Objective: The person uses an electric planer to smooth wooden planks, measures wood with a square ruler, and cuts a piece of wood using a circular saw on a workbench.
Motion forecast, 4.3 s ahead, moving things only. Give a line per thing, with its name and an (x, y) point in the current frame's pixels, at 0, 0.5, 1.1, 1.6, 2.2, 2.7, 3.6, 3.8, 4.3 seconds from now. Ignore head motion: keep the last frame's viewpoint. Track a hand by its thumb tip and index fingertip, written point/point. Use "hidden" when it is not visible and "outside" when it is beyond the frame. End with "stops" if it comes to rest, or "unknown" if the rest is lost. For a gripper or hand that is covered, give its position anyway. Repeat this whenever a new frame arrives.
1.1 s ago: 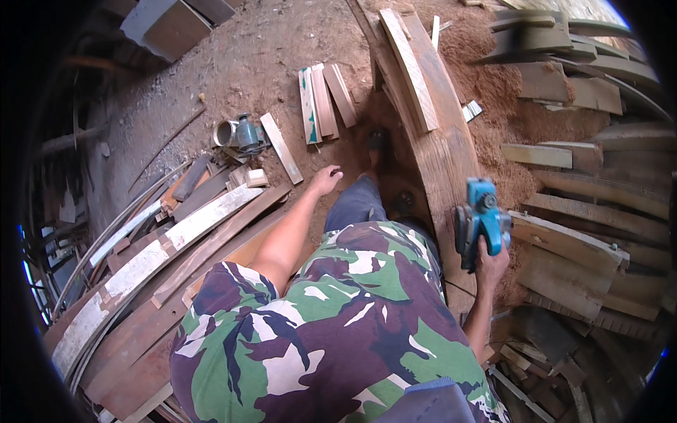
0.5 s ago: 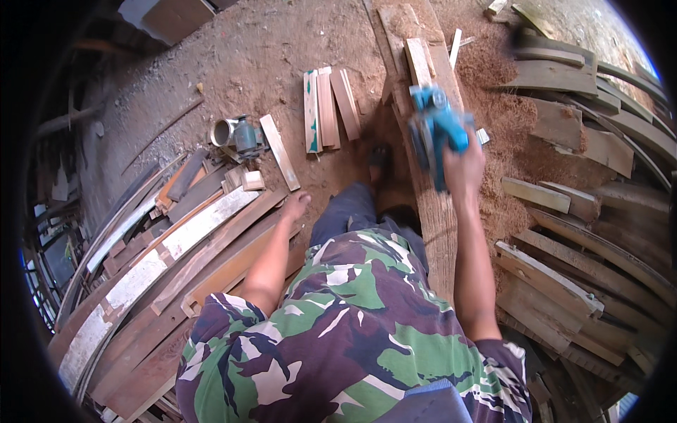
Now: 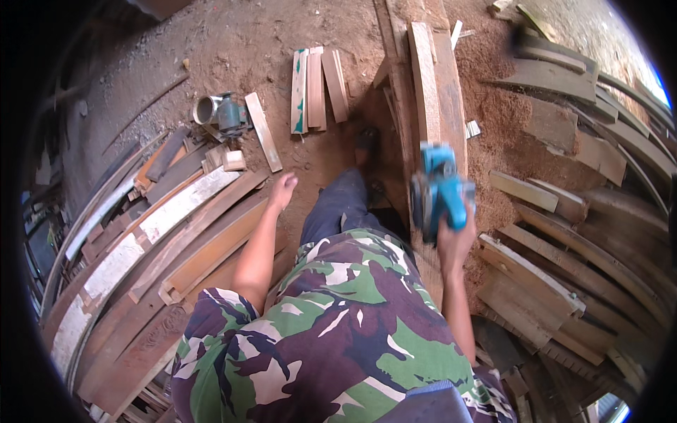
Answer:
teal electric planer: (440, 190) (447, 71) (436, 141) (436, 137) (437, 111) (433, 46) (457, 286) (459, 281) (454, 273)
pale wooden plank: (425, 82) (425, 82) (425, 82) (425, 82) (425, 82) (425, 82) (418, 74) (409, 60) (394, 34)
left hand: (296, 179)/(293, 173) (304, 179)/(300, 176) (299, 213)/(294, 209) (315, 155)/(312, 148) (303, 197)/(299, 195) (322, 137)/(319, 130) (435, 120)/(431, 105) (431, 91)/(425, 85) (383, 25)/(411, 40)
right hand: (448, 212)/(462, 192) (460, 66)/(467, 61) (446, 157)/(459, 139) (450, 152)/(460, 132) (447, 122)/(460, 107) (444, 41)/(454, 33) (456, 292)/(461, 291) (458, 287)/(465, 285) (450, 278)/(458, 275)

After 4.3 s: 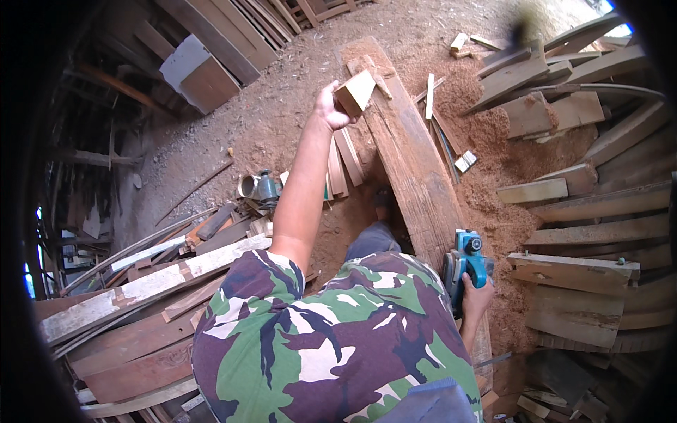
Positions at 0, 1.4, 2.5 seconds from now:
teal electric planer: (468, 270) (432, 212) (404, 149)
pale wooden plank: (358, 91) (401, 122) (401, 122)
left hand: (334, 81)/(358, 86) (408, 160)/(403, 147) (387, 169)/(396, 169)
right hand: (464, 274)/(473, 272) (430, 230)/(447, 218) (415, 153)/(420, 140)

